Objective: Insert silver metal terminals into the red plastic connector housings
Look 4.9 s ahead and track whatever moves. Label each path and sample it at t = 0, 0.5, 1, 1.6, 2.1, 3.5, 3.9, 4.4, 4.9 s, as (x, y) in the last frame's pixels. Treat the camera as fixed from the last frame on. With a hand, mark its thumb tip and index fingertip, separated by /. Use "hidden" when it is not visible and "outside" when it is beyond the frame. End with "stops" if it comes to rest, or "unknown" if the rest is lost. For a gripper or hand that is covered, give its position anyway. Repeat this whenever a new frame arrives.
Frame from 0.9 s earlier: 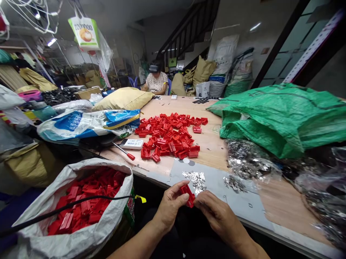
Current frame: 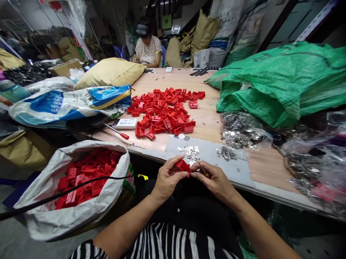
red plastic connector housing: (183, 168) (183, 167) (183, 166) (178, 158) (179, 158) (178, 173) (176, 176) (103, 156) hidden
small yellow-handled screwdriver: (202, 169) (202, 168) (196, 165) (186, 164) (185, 164) hidden hidden hidden hidden
left hand: (188, 172)/(184, 156) (187, 172)/(184, 157) (189, 172)/(186, 161) (183, 163)/(185, 152) (183, 163)/(185, 153) (174, 164)/(177, 166) (170, 169)/(169, 173) (151, 175)/(163, 169) (149, 172)/(163, 171)
right hand: (192, 171)/(192, 172) (193, 169)/(193, 170) (191, 166)/(189, 163) (190, 165)/(185, 164) (190, 165)/(185, 165) (186, 176)/(178, 166) (184, 171)/(175, 173) (119, 172)/(110, 164) (152, 143)/(148, 139)

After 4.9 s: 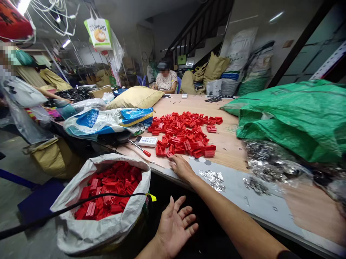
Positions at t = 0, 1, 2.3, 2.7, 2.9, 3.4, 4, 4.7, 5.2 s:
red plastic connector housing: hidden (200, 225) (199, 196) (205, 198) (206, 199) (207, 200) (208, 200) (208, 199) (204, 202)
small yellow-handled screwdriver: hidden (236, 209) (229, 192) (230, 189) (225, 189) (224, 193) (228, 193) hidden hidden
left hand: (171, 195)/(184, 197) (194, 217)/(196, 211) (196, 191)/(198, 185) (202, 192)/(204, 187) (204, 192)/(207, 189) (205, 192)/(207, 190) (206, 196)/(204, 188) (207, 201)/(206, 192) (197, 193)/(204, 195)
right hand: (172, 164)/(168, 159) (227, 207)/(223, 206) (223, 192)/(224, 193) (220, 189)/(220, 192) (214, 187)/(214, 192) (212, 190)/(213, 195) (217, 188)/(217, 192) (257, 196)/(259, 194) (254, 195)/(255, 194)

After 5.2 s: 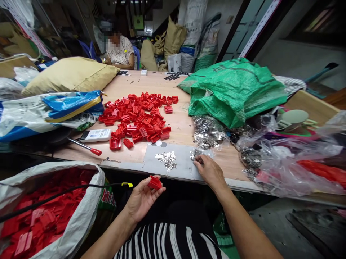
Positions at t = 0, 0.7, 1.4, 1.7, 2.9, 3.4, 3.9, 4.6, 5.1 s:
red plastic connector housing: (156, 183) (156, 185) (153, 175) (154, 176) (157, 184) (157, 187) (156, 188) (151, 182) (151, 181)
small yellow-handled screwdriver: hidden (195, 163) (182, 171) (172, 174) (170, 178) (170, 177) (170, 180) hidden hidden
small silver metal terminal: hidden (186, 164) (171, 172) (161, 174) hidden hidden hidden hidden hidden
left hand: (150, 178)/(156, 177) (150, 178)/(157, 176) (159, 178)/(154, 170) (160, 180)/(157, 170) (163, 188)/(162, 176) (163, 190)/(162, 179) (161, 193)/(158, 182) (154, 185)/(151, 177) (154, 184)/(151, 177)
right hand: (196, 161)/(197, 161) (191, 165)/(189, 164) (174, 170)/(175, 171) (165, 174)/(164, 176) (160, 181)/(167, 179) (164, 184)/(165, 179) (165, 187)/(163, 182) (177, 167)/(176, 167) (179, 166)/(179, 167)

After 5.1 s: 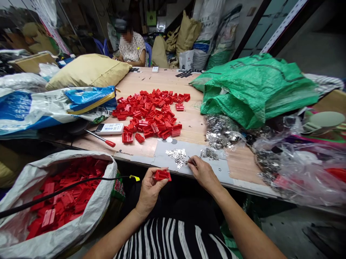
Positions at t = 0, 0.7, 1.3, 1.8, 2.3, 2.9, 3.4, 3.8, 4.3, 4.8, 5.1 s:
red plastic connector housing: (163, 176) (163, 176) (164, 172) (164, 171) (165, 170) (168, 173) (169, 174) (168, 175) (165, 165) stops
small yellow-handled screwdriver: hidden hidden (186, 166) (181, 169) (183, 170) (181, 167) (184, 169) (181, 169) (180, 168) (173, 168) (173, 169)
left hand: (167, 178)/(163, 171) (167, 178)/(164, 171) (170, 176)/(166, 167) (170, 175)/(167, 166) (170, 174)/(167, 162) (174, 178)/(172, 168) (174, 177)/(172, 168) (173, 176)/(173, 168) (169, 170)/(170, 162) (168, 169)/(172, 160) (169, 168)/(172, 158)
right hand: (190, 164)/(190, 165) (188, 164)/(187, 165) (177, 167)/(177, 164) (172, 168)/(173, 166) (176, 172)/(175, 170) (175, 171)/(178, 170) (175, 168)/(178, 172) (173, 169)/(176, 173) (179, 170)/(175, 165) (177, 169)/(173, 169) (177, 169)/(173, 170)

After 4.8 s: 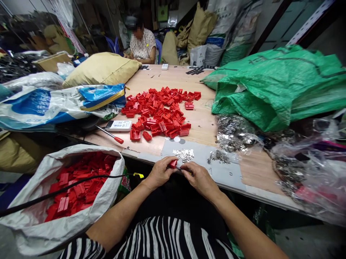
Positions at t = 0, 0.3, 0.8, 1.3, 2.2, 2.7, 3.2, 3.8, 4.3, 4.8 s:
left hand: (175, 169)/(179, 160) (176, 168)/(180, 159) (176, 168)/(177, 160) (169, 163)/(167, 163) (166, 162)/(169, 162) (166, 162)/(170, 163) (167, 164)/(170, 165) (169, 165)/(167, 169) (169, 166)/(165, 170) (168, 163)/(166, 167)
right hand: (184, 170)/(180, 169) (184, 170)/(180, 170) (185, 168)/(180, 164) (181, 174)/(174, 163) (180, 171)/(173, 163) (179, 172)/(173, 163) (179, 173)/(173, 166) (178, 171)/(173, 164) (177, 170)/(172, 161) (180, 168)/(174, 160)

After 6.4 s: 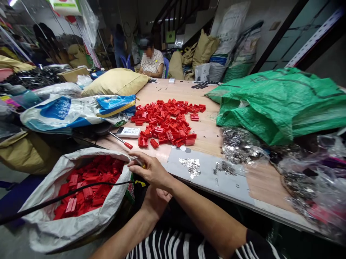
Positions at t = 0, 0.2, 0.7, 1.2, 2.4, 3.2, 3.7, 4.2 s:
red plastic connector housing: hidden hidden hidden (178, 180) (179, 179) (180, 184) (180, 186) (181, 190)
small yellow-handled screwdriver: (139, 163) (148, 165) (170, 172) (190, 178) (222, 176) (202, 178) (194, 184) hidden
small silver metal terminal: hidden hidden hidden hidden (212, 176) (189, 177) (185, 181) hidden
left hand: (160, 176)/(164, 174) (158, 176)/(161, 177) (161, 177)/(164, 178) (182, 184)/(181, 173) (180, 177)/(176, 166) (177, 178)/(183, 178) (179, 179)/(179, 181) (180, 182)/(180, 183)
right hand: (131, 167)/(129, 155) (165, 153)/(163, 148) (178, 145)/(178, 146) (183, 177)/(184, 183) (217, 176)/(216, 174) (193, 177)/(191, 178) (189, 182)/(186, 185) (187, 184)/(185, 189)

